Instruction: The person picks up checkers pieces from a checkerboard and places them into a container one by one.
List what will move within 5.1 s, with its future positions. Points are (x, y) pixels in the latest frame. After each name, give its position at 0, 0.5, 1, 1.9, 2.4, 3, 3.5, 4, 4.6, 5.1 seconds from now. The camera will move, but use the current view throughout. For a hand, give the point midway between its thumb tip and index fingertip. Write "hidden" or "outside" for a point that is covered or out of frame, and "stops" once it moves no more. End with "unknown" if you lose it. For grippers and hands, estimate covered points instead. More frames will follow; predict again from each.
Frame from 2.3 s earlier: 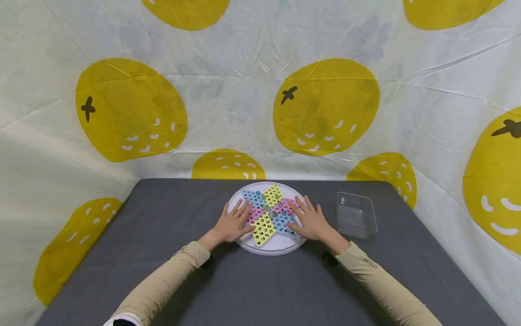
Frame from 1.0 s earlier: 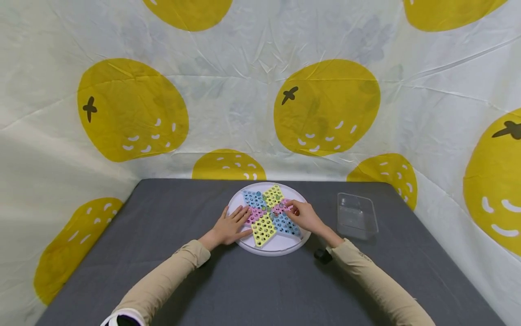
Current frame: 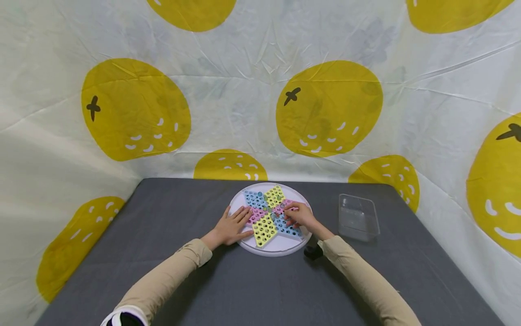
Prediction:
teal glass marble: hidden hidden (285, 212) (285, 212) (288, 213) (295, 209) (302, 208) (312, 208) (332, 207) (348, 207)
right hand: (289, 213) (290, 214) (290, 215) (291, 214) (294, 213) (300, 211) (307, 209) (318, 208) (338, 207) (356, 205)

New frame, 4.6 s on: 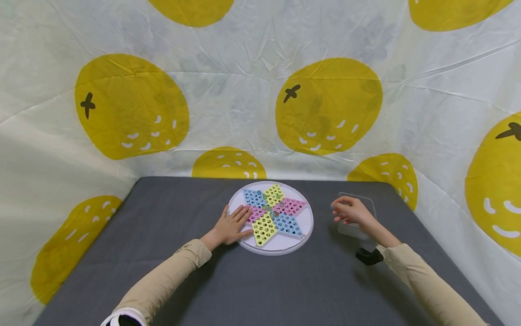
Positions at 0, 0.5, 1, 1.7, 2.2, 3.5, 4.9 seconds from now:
teal glass marble: (332, 206) (348, 205) (355, 204) (355, 204) (349, 228) stops
right hand: (338, 206) (356, 204) (363, 203) (364, 202) (364, 203) (350, 201) (305, 206)

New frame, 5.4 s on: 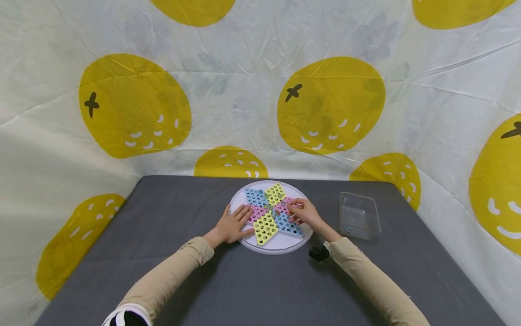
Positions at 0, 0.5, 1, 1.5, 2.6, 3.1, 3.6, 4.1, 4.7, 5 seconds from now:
orange glass marble: (277, 214) (277, 214) (277, 214) (277, 213) (279, 214) (282, 214) (287, 215) (293, 214) (306, 212) (314, 211)
right hand: (293, 208) (286, 211) (282, 213) (282, 214) (284, 214) (286, 214) (291, 216) (298, 216) (313, 214) (320, 212)

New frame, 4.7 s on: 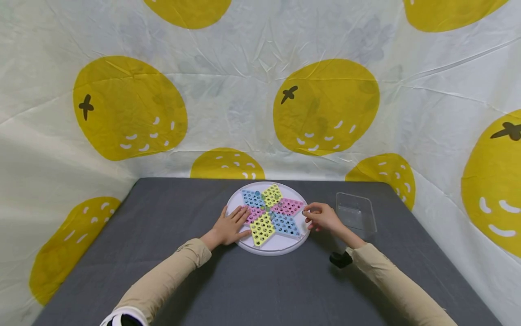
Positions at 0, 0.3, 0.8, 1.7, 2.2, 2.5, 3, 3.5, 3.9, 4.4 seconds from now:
orange glass marble: (303, 213) (310, 212) (324, 210) (346, 207) (350, 206) (350, 206) (351, 207) (342, 227) stops
right hand: (309, 214) (317, 213) (332, 210) (353, 207) (357, 206) (358, 206) (358, 206) (357, 206) (357, 205) (349, 204)

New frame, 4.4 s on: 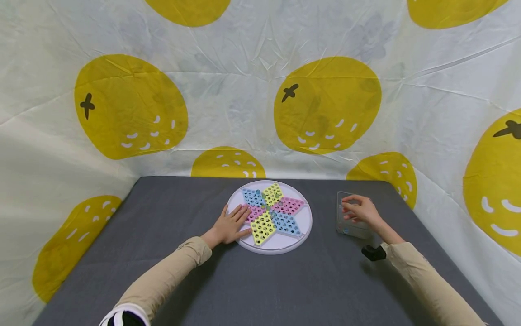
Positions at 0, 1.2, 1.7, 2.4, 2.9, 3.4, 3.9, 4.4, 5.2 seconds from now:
right hand: (349, 203) (316, 207) (301, 208) (281, 210) (275, 212) (276, 214) (276, 215) (278, 214) (282, 213)

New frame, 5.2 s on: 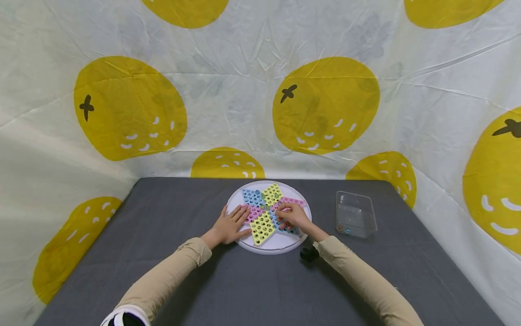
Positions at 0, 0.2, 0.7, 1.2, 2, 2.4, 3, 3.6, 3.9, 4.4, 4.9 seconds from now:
blue-green glass marble: (276, 213) (278, 213) (283, 213) (292, 213) (312, 214) (325, 212) (340, 211) (349, 209) stops
right hand: (281, 213) (282, 213) (287, 214) (298, 216) (318, 214) (332, 212) (348, 212) (355, 208) (356, 206) stops

